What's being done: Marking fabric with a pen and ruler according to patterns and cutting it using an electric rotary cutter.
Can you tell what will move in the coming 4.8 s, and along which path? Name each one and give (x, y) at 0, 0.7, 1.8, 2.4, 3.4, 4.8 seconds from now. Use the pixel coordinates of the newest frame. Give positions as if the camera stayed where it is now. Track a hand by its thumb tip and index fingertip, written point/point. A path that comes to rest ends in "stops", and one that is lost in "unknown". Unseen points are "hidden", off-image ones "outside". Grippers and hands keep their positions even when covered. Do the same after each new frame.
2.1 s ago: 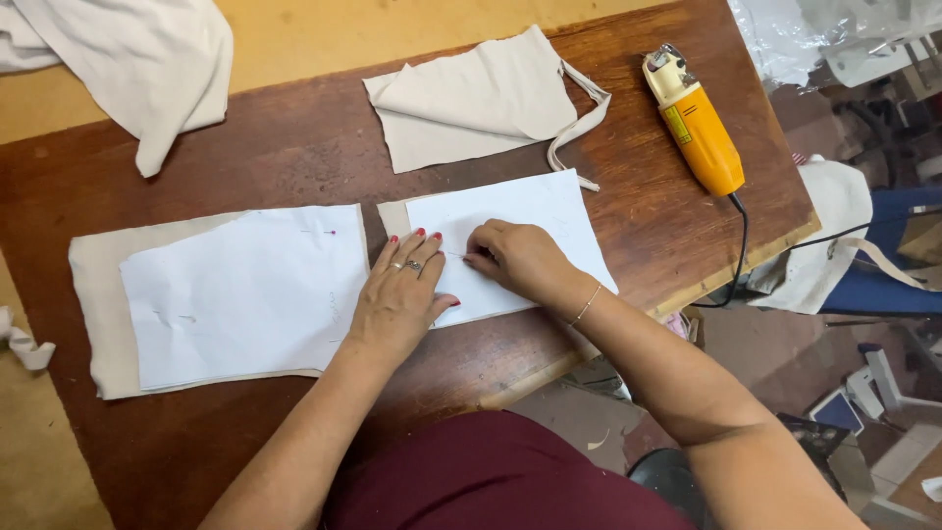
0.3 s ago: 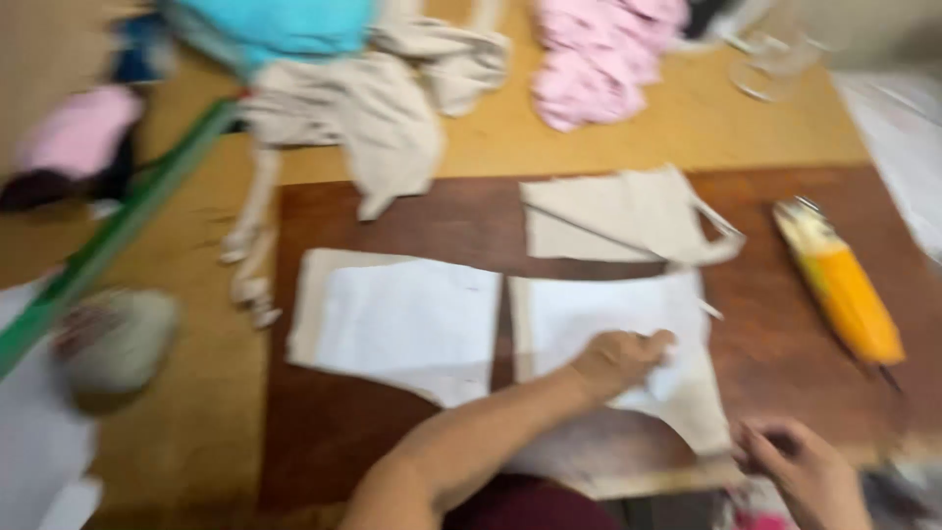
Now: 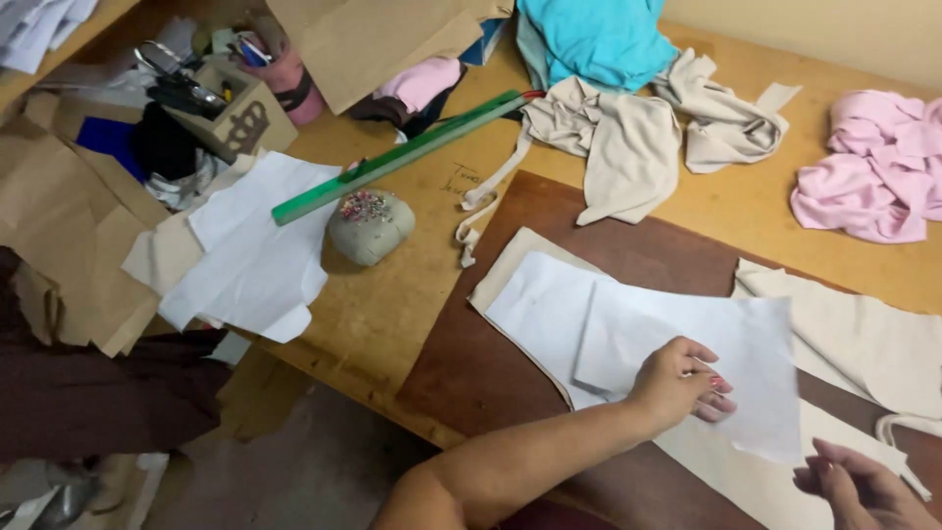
white paper pattern piece: (692, 361) (523, 156) (411, 87) (256, 150) (274, 154) (274, 154)
left hand: (723, 381)/(714, 367) (337, 253)/(342, 235) (346, 224)/(355, 218) (345, 212)/(352, 217) (337, 241)/(341, 231) (333, 301)/(341, 297)
right hand: (828, 461)/(816, 450) (434, 270)/(427, 264) (410, 99)/(416, 89) (332, 157)/(309, 156) (401, 372)/(408, 364) (398, 306)/(405, 310)

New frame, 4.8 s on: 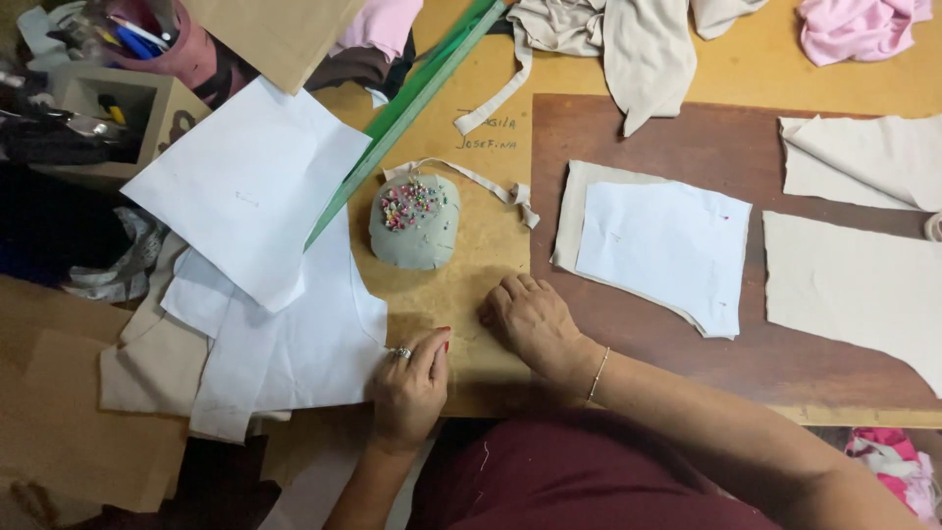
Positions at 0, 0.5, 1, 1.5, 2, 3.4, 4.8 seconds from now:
left hand: (437, 338)/(446, 330) (478, 322)/(480, 306) (436, 267)/(443, 258) (405, 239)/(417, 230) (610, 279)/(610, 248) (622, 281)/(613, 253) (447, 285)/(448, 265)
right hand: (486, 307)/(494, 307) (492, 307)/(506, 304) (585, 314)/(596, 314) (614, 241)/(625, 241) (657, 246)/(667, 240) (758, 323)/(765, 321) (444, 221)/(453, 226)

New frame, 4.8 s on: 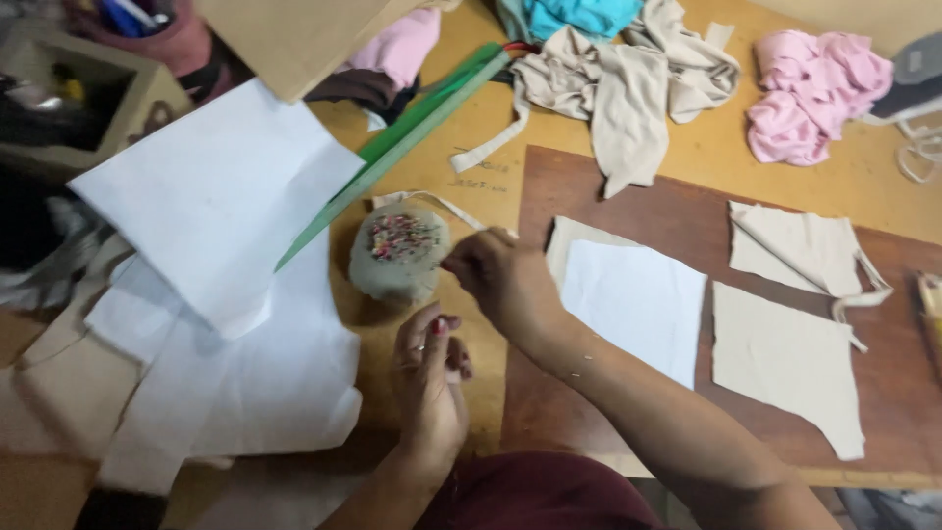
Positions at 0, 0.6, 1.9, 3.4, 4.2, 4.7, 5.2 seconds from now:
white paper pattern piece: (221, 199) (221, 199) (370, 338) outside outside outside (409, 316)
white paper pattern piece: (633, 306) (641, 312) (501, 517) outside outside outside (313, 352)
left hand: (437, 325)/(433, 303) (419, 355)/(422, 348) (250, 488)/(277, 448) outside outside outside (210, 326)/(201, 312)
right hand: (441, 259)/(449, 265) (556, 274)/(573, 257) (558, 425)/(560, 438) (417, 298)/(455, 202) (453, 261)/(441, 248) (428, 248)/(440, 257) (283, 411)/(300, 401)

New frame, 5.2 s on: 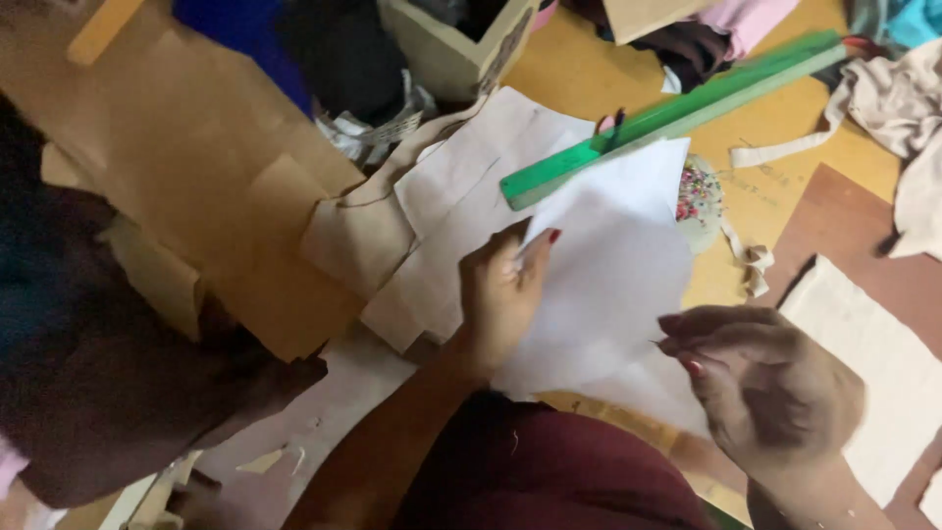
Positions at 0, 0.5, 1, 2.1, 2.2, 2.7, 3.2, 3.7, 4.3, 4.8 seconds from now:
white paper pattern piece: (611, 287) (575, 357) (547, 323) (606, 357) (612, 361) (600, 361) (615, 362) (587, 357) (488, 343) (485, 326)
white paper pattern piece: (618, 302) (583, 370) (556, 338) (613, 376) (615, 379) (600, 380) (614, 381) (588, 375) (500, 351) (498, 332)
left hand: (542, 240)/(541, 225) (557, 293)/(577, 274) (356, 327)/(346, 325) (483, 175)/(487, 181) (467, 174)/(475, 178) (505, 176)/(516, 163) (692, 214)/(718, 218) (602, 277)/(624, 252) (377, 333)/(356, 317) (410, 297)/(394, 301)
right hand: (689, 366)/(703, 364) (599, 302)/(601, 297) (580, 276)/(578, 273) (669, 356)/(665, 360) (663, 361)/(661, 365) (647, 358)/(646, 364) (675, 367)/(665, 366) (636, 340)/(635, 335) (408, 287)/(418, 282) (437, 261)/(441, 258)

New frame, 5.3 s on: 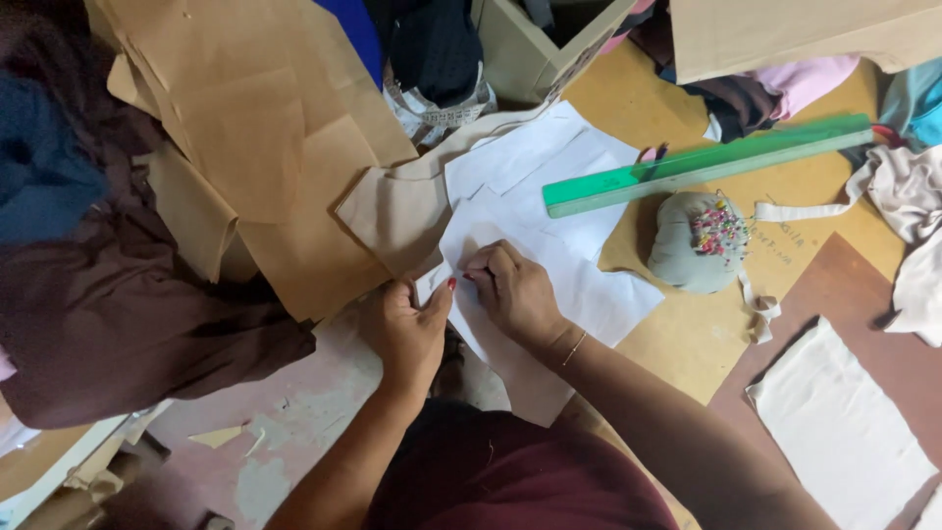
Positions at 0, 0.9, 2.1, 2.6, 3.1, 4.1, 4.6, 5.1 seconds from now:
white paper pattern piece: (537, 302) (509, 303) (466, 331) hidden hidden (445, 285) stops
white paper pattern piece: (556, 309) (524, 316) (479, 339) hidden hidden (474, 293) stops
cut beige fabric piece: outside outside outside outside outside outside (902, 452) (874, 463)
cut beige fabric piece: (842, 427) (842, 427) (842, 427) (842, 427) (842, 427) (842, 427) (842, 427) (857, 465)
left hand: (460, 286)/(444, 292) (451, 249)/(436, 247) (405, 279)/(447, 259) unknown
right hand: (469, 267)/(477, 266) (526, 273)/(538, 273) (483, 261)/(480, 252) unknown

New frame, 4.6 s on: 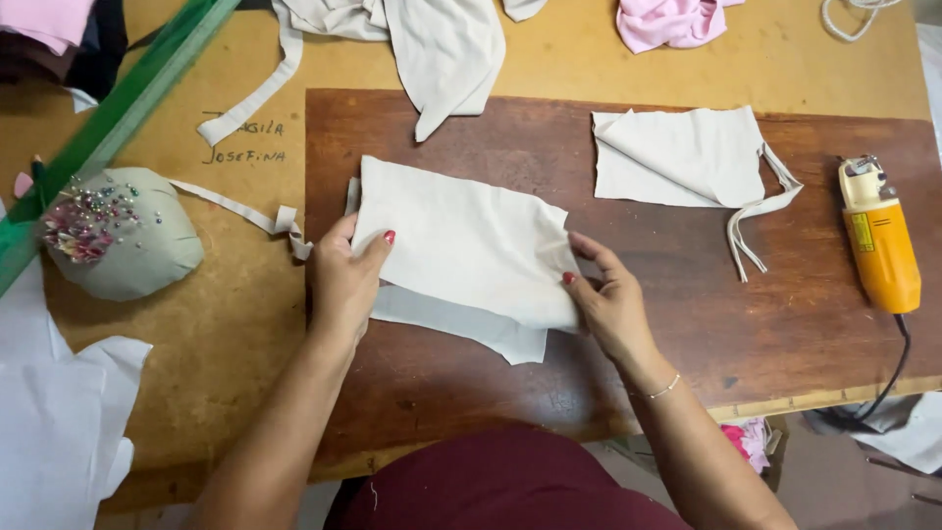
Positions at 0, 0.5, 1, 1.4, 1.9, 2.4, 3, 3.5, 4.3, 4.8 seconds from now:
cut beige fabric piece: (464, 243) (452, 272) (458, 270) (475, 275) (463, 292) (450, 280) (450, 280) (450, 280) (450, 286) (456, 303)
cut beige fabric piece: (456, 319) (447, 282) (450, 281) (467, 286) (455, 300) (450, 280) (450, 280) (450, 280) (450, 286) (456, 303)
blue pen: hidden hidden hidden hidden hidden hidden hidden (568, 322) (587, 286) (553, 281)
left hand: (392, 237)/(379, 222) (371, 278)/(359, 260) (371, 271)/(343, 248) (375, 278)/(350, 263) (360, 309)/(384, 251) (45, 146)/(25, 144) (315, 229)/(301, 241) (529, 348)/(520, 277) (484, 304)/(472, 240) (420, 230)/(435, 206)
right hand: (566, 280)/(570, 242) (547, 318)/(560, 265) (539, 284)/(559, 243) (537, 288)/(553, 237) (497, 317)/(504, 266) (476, 338)/(485, 287) (498, 353)/(464, 370) (544, 315)/(545, 303) (569, 271)/(556, 261) (532, 290)/(538, 252)

